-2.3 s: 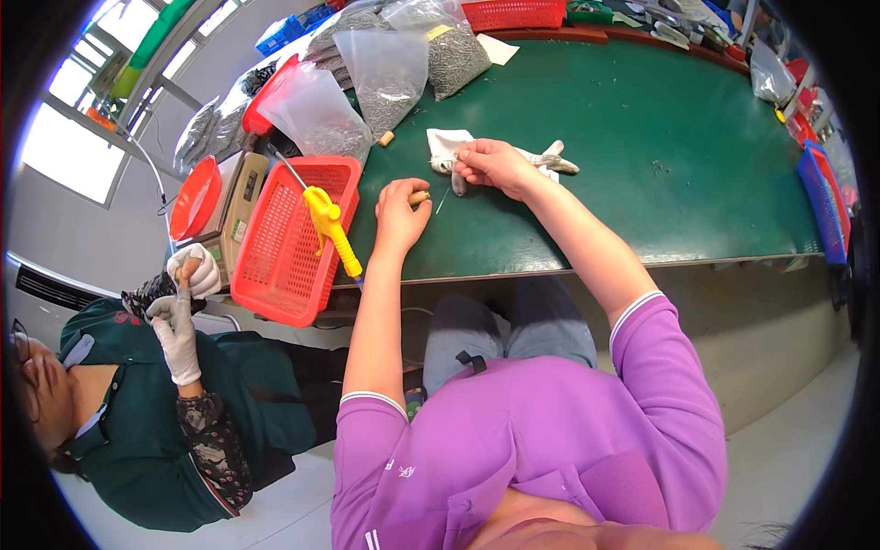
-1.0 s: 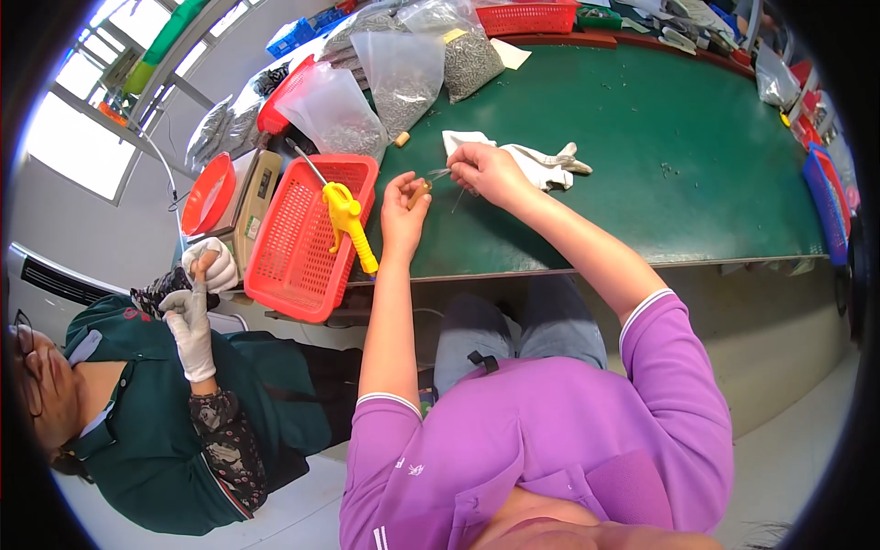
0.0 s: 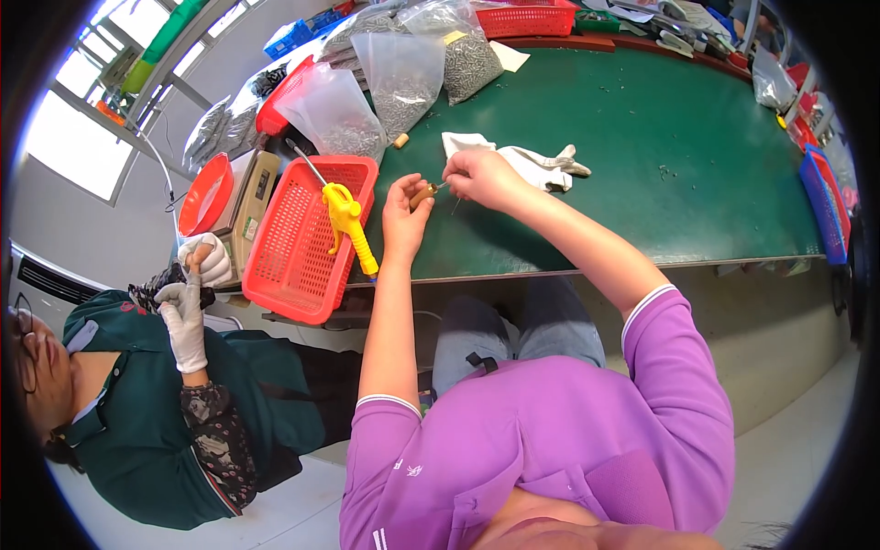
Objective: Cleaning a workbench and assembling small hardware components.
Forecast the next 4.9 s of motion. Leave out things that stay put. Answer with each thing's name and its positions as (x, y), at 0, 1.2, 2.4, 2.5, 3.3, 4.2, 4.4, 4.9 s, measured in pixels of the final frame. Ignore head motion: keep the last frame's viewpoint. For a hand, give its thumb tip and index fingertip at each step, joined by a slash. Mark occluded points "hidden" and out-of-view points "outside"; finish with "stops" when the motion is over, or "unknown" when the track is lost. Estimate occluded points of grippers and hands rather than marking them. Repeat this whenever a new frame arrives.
single steel needle: (455, 205) (455, 205) (455, 205) (455, 205) (455, 205) (467, 294) stops
left hand: (431, 201)/(419, 176) (422, 192)/(413, 177) (438, 246)/(437, 218) (434, 259)/(433, 231) (351, 322)/(349, 309) (337, 312)/(321, 298) (348, 313)/(338, 299) (362, 328)/(340, 313)
right hand: (449, 179)/(450, 180) (435, 169)/(419, 156) (467, 204)/(469, 196) (466, 203)/(468, 196) (479, 285)/(479, 235) (471, 302)/(463, 292) (471, 302)/(464, 295) (469, 302)/(464, 299)

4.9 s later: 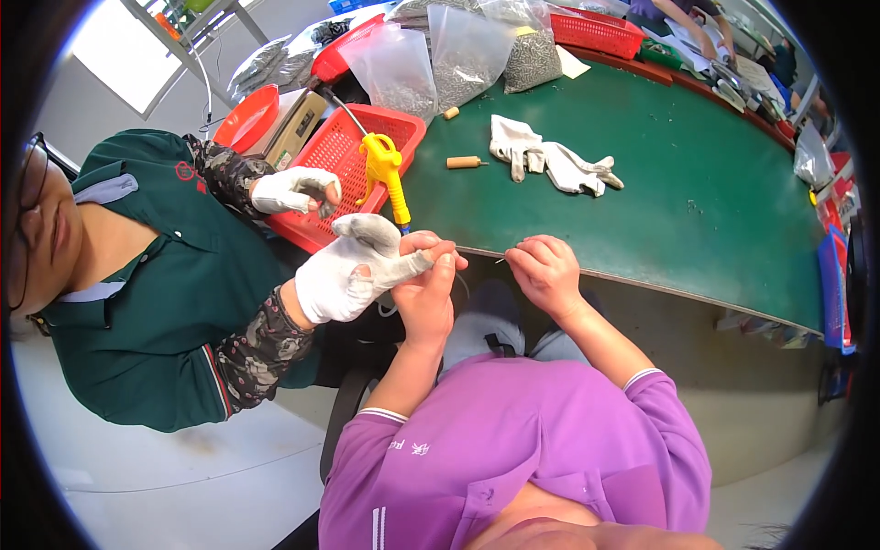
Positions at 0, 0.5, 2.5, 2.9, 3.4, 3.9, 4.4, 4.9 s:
single steel needle: (502, 260) (511, 252) (468, 258) (465, 252) (461, 253) (463, 254) stops
left hand: (448, 256)/(432, 240) (450, 260)/(432, 243) (452, 269)/(441, 254) (451, 268)/(439, 254) (451, 266)/(438, 250) (456, 266)/(442, 249) (451, 271)/(439, 257) (449, 269)/(436, 256)
right hand: (516, 260)/(515, 255) (520, 253)/(516, 244) (491, 268)/(485, 258) (484, 271)/(475, 257) stops

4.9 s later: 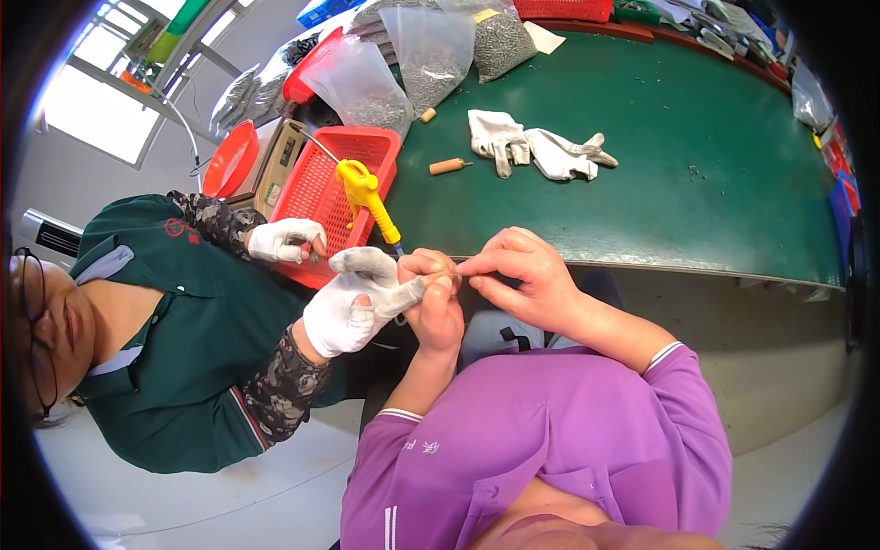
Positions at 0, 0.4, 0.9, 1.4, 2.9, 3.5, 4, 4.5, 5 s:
single steel needle: (455, 271) (454, 271) (453, 271) (501, 223) (444, 189) (452, 185) (454, 179) stops
left hand: (446, 279)/(431, 269) (447, 278)/(431, 269) (446, 280)/(430, 271) (434, 257)/(419, 248) (459, 220)/(430, 209) (448, 186)/(422, 178) (458, 194)/(439, 187) (464, 196)/(442, 188) (465, 196)/(442, 186)

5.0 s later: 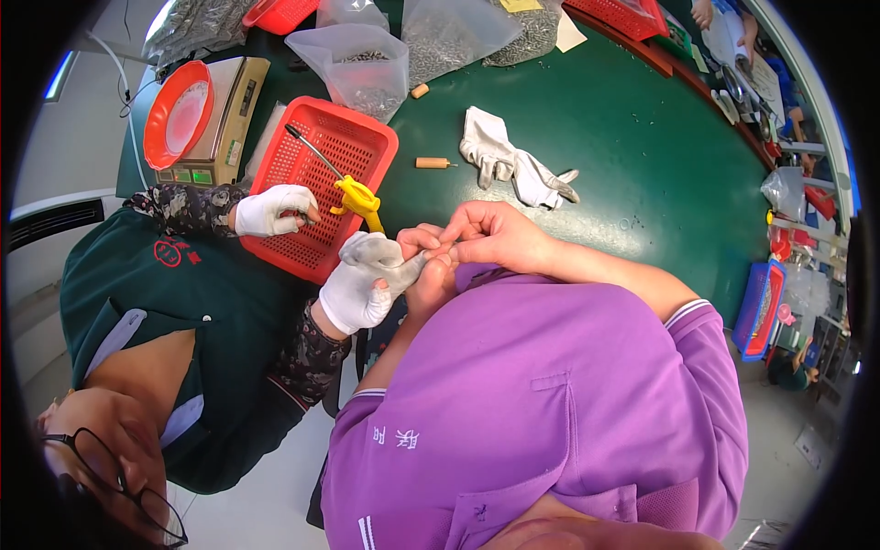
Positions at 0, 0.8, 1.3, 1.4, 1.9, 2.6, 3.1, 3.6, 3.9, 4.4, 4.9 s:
right hand: (453, 253)/(447, 243) (455, 250)/(450, 241) (454, 252)/(450, 244) (456, 252)/(449, 243) (457, 252)/(451, 244) (456, 253)/(452, 246) (457, 254)/(451, 245) (456, 253)/(451, 244) (456, 251)/(451, 244) (456, 248)/(454, 243) (478, 238)/(470, 226)

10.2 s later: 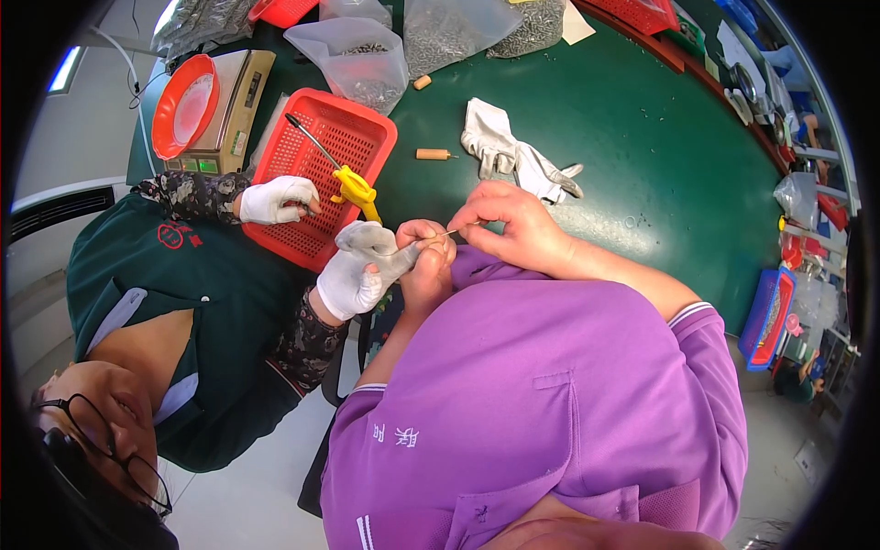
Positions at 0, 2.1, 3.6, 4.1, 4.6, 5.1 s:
left hand: (440, 245)/(425, 232) (442, 250)/(429, 239) (439, 244)/(423, 234) (432, 243)/(415, 229) (434, 243)/(415, 237) (431, 241)/(410, 222)

